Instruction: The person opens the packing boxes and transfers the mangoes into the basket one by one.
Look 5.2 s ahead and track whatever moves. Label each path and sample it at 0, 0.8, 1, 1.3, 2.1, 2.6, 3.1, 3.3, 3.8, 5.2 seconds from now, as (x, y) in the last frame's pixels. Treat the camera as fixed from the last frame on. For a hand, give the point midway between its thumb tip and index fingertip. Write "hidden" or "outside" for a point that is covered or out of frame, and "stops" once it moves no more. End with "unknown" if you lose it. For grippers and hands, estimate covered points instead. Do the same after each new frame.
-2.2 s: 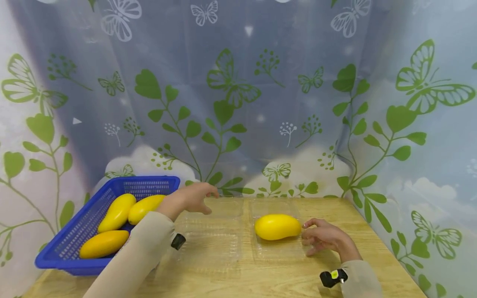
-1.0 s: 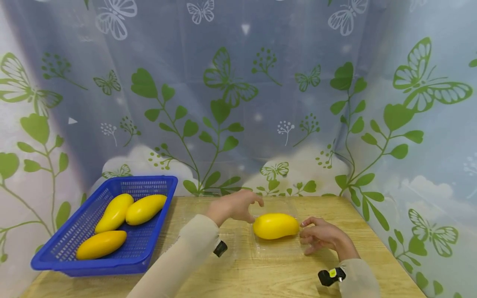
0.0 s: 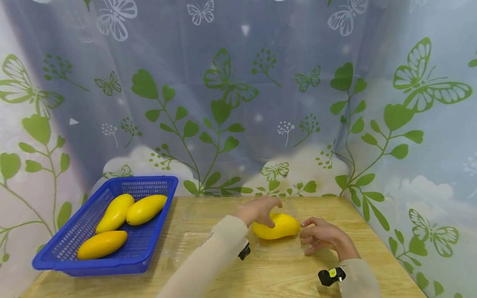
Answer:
yellow mango: (277, 227) (277, 228) (277, 228) (278, 235) (280, 238) (278, 232) (277, 224) (276, 223) (271, 222) (258, 221)
left hand: (277, 214) (279, 221) (279, 221) (279, 216) (285, 231) (284, 224) (284, 216) (282, 215) (276, 214) (265, 212)

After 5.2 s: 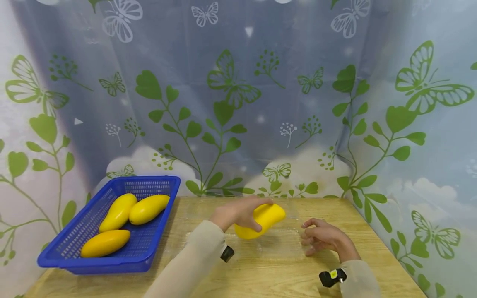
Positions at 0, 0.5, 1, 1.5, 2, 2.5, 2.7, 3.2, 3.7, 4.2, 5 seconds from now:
yellow mango: (260, 221) (258, 221) (255, 220) (248, 218) (240, 217) (228, 217) (225, 216) (216, 214) (209, 214) (201, 214) (188, 213)
left hand: (267, 213) (265, 212) (261, 211) (254, 210) (246, 208) (235, 208) (232, 208) (224, 206) (217, 205) (210, 205) (199, 204)

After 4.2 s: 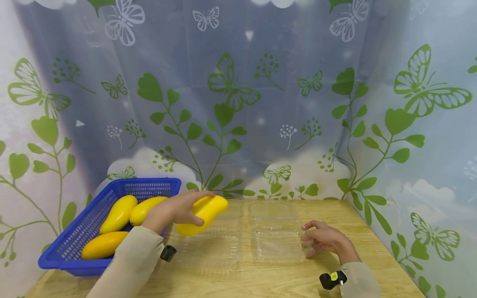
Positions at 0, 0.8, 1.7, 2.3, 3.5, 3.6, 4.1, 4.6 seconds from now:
yellow mango: (202, 215) (188, 215) (174, 211) (162, 210) (147, 211) (146, 211) (143, 217) (143, 216)
left hand: (211, 206) (199, 205) (186, 203) (177, 201) (161, 202) (159, 202) (156, 207) (155, 206)

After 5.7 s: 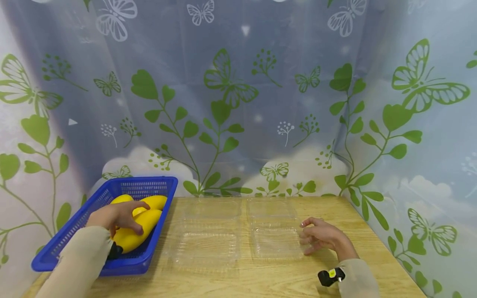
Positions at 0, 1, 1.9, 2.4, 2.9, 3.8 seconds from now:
clear plastic clamshell box: (275, 232) (274, 232) (275, 230) (274, 230) (275, 228) (274, 222)
left hand: (152, 217) (154, 220) (151, 219) (153, 213) (161, 204) (195, 194)
right hand: (299, 227) (298, 226) (298, 226) (298, 225) (296, 219) (299, 205)

